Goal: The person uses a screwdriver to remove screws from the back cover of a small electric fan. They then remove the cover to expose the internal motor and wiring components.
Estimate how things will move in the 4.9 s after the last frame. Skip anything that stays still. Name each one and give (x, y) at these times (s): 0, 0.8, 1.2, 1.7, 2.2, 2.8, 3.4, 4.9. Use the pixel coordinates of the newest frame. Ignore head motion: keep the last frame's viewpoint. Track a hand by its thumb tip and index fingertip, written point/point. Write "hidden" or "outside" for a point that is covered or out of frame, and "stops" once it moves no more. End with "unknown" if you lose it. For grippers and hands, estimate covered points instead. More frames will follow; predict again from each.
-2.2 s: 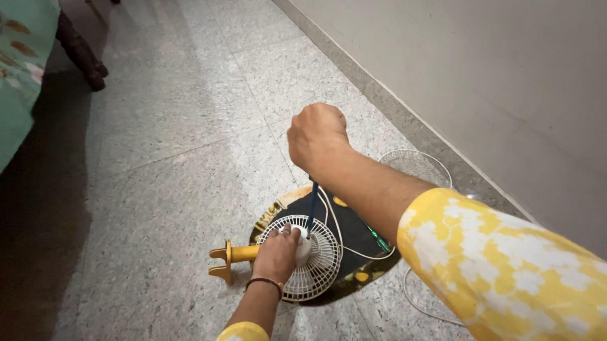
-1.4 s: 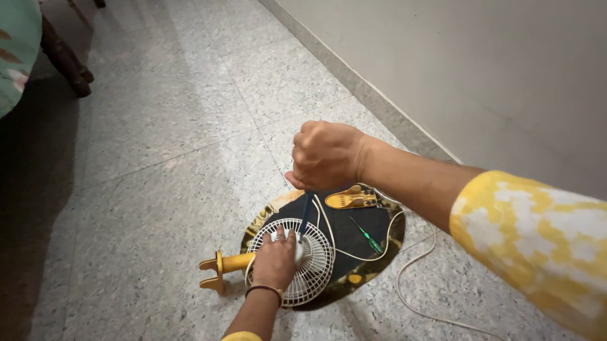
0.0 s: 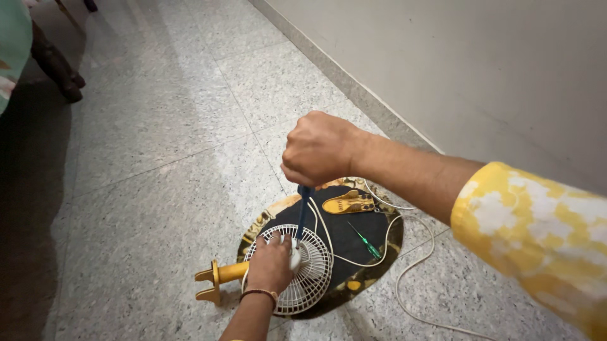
long blue screwdriver: (305, 193) (300, 184) (300, 185) (296, 186) (296, 180) (289, 188) hidden (287, 187)
left hand: (302, 267)/(286, 237) (297, 254)/(283, 232) (296, 263)/(284, 235) (296, 263)/(282, 233) (298, 259)/(284, 235) (294, 260)/(283, 235) (294, 264)/(285, 237) (284, 273)/(284, 235)
right hand: (289, 161)/(319, 165) (284, 102)/(290, 142) (258, 127)/(296, 152) (284, 105)/(288, 142) (276, 104)/(279, 135) (267, 113)/(277, 147) (288, 109)/(276, 138) (248, 126)/(269, 150)

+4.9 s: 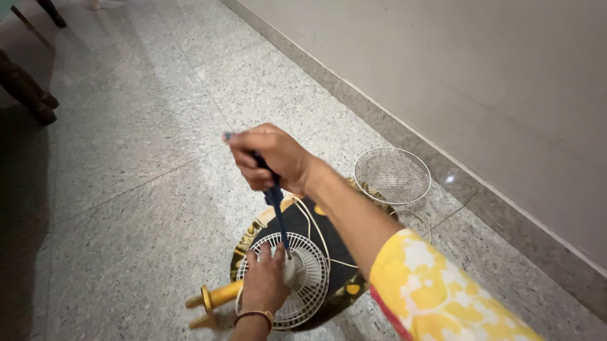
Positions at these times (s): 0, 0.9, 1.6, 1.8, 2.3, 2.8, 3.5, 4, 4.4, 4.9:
long blue screwdriver: (274, 198) (273, 196) (271, 206) (266, 197) (265, 204) (272, 218) (281, 238) (271, 203) (265, 146) (265, 208)
left hand: (284, 284)/(280, 244) (292, 263)/(280, 242) (290, 265)/(279, 243) (291, 265)/(279, 243) (290, 266)/(278, 243) (292, 268)/(284, 247) (291, 271)/(281, 245) (293, 268)/(281, 245) (291, 271)/(281, 251) (290, 277)/(280, 245)
right hand: (226, 137)/(250, 161) (229, 120)/(250, 152) (223, 136)/(260, 180) (248, 115)/(241, 150) (231, 122)/(247, 167) (242, 132)/(237, 164) (246, 117)/(247, 141) (236, 132)/(258, 170) (244, 120)/(253, 134) (214, 152)/(242, 176)

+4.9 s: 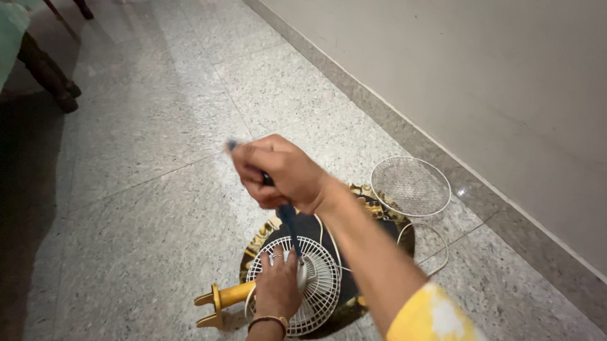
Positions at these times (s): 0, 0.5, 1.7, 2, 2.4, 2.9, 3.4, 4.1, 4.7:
long blue screwdriver: (285, 213) (276, 160) (286, 210) (273, 153) (276, 169) (280, 189) (285, 209) (289, 206) (288, 204)
left hand: (300, 282)/(291, 249) (296, 275)/(294, 251) (302, 272)/(292, 246) (300, 274)/(292, 254) (302, 279)/(290, 257) (292, 279)/(292, 251) (302, 274)/(291, 249) (305, 271)/(292, 249) (311, 280)/(293, 248)
right hand: (238, 154)/(264, 179) (295, 133)/(273, 157) (256, 123)/(273, 181) (284, 121)/(271, 148) (248, 133)/(256, 173) (279, 122)/(271, 141) (230, 145)/(264, 178) (257, 152)/(278, 184) (268, 184)/(284, 170)

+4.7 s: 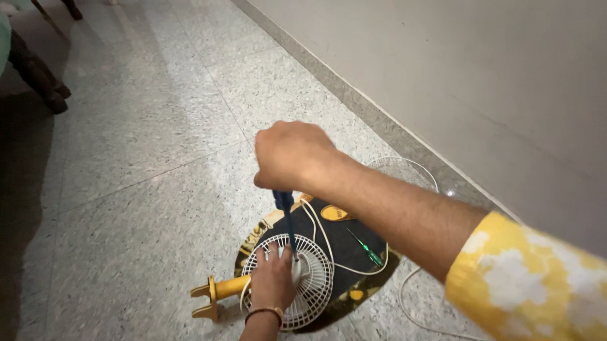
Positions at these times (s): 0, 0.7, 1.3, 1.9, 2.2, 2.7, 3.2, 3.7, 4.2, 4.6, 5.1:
long blue screwdriver: (285, 203) (311, 197) (309, 204) (310, 198) (309, 201) (306, 196) (302, 195) (296, 191) (295, 190) (290, 185) (289, 177)
left hand: (304, 279)/(286, 248) (303, 281)/(289, 245) (300, 282)/(288, 248) (297, 281)/(289, 246) (303, 281)/(290, 244) (305, 209)/(293, 146) (310, 167)/(298, 145) (299, 160)/(297, 123) (294, 157)/(287, 137) (285, 149)/(277, 134) (283, 141)/(279, 135)
right hand: (265, 183)/(281, 170) (303, 176)/(334, 169) (305, 192)/(312, 180) (302, 173)/(311, 162) (321, 193)/(309, 178) (302, 166)/(307, 145) (304, 157)/(307, 138) (310, 153)/(305, 141) (293, 146)/(301, 138) (293, 141)/(297, 131) (279, 134)/(291, 129)

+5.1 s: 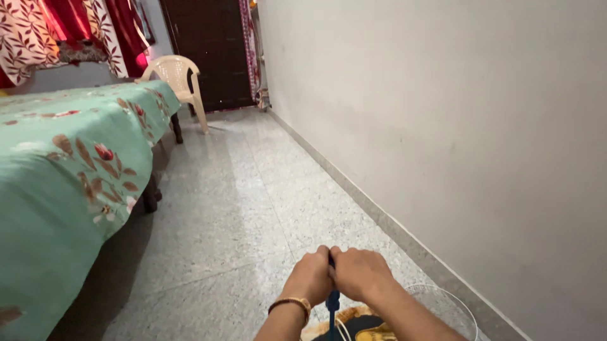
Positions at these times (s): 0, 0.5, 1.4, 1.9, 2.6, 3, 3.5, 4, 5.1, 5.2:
long blue screwdriver: (333, 303) (332, 303) (336, 309) (335, 305) (336, 302) (323, 311) (318, 311) (316, 307) (320, 308) (324, 308)
left hand: (330, 269)/(327, 263) (335, 278)/(330, 261) (338, 279)/(336, 270) (339, 294)/(335, 282) outside outside outside outside stops
right hand: (328, 266)/(337, 261) (332, 274)/(343, 274) (331, 271)/(343, 271) (327, 273)/(331, 263) (339, 242)/(339, 266) (318, 258)/(330, 288) (317, 251)/(320, 284) (316, 252)/(315, 274) (331, 252)/(322, 271) (328, 249)/(327, 275)

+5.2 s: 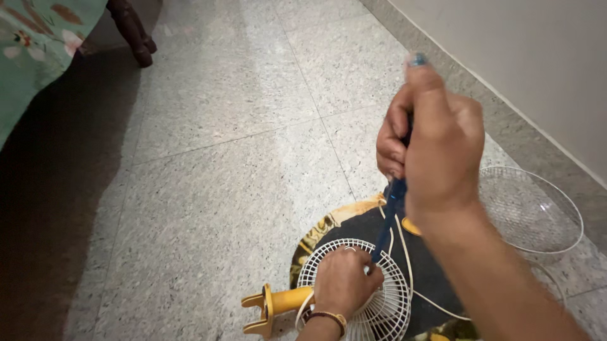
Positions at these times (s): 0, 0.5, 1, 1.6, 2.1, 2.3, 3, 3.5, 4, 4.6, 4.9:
long blue screwdriver: (396, 194) (399, 184) (391, 206) (396, 185) (394, 209) (394, 195) (382, 205) (398, 191) (407, 130) (391, 201) (387, 207)
left hand: (375, 270)/(368, 274) (391, 290)/(372, 278) (389, 288)/(372, 278) (384, 286)/(371, 280) (382, 284)/(370, 279) stops
right hand: (422, 69)/(410, 131) (446, 63)/(415, 112) (405, 78)/(396, 106) (389, 88)/(405, 87) (404, 91)/(408, 101) (397, 89)/(385, 131) (367, 103)/(364, 161) (403, 82)/(396, 75) (377, 78)/(383, 89) (382, 88)/(375, 93) (356, 93)/(368, 159)

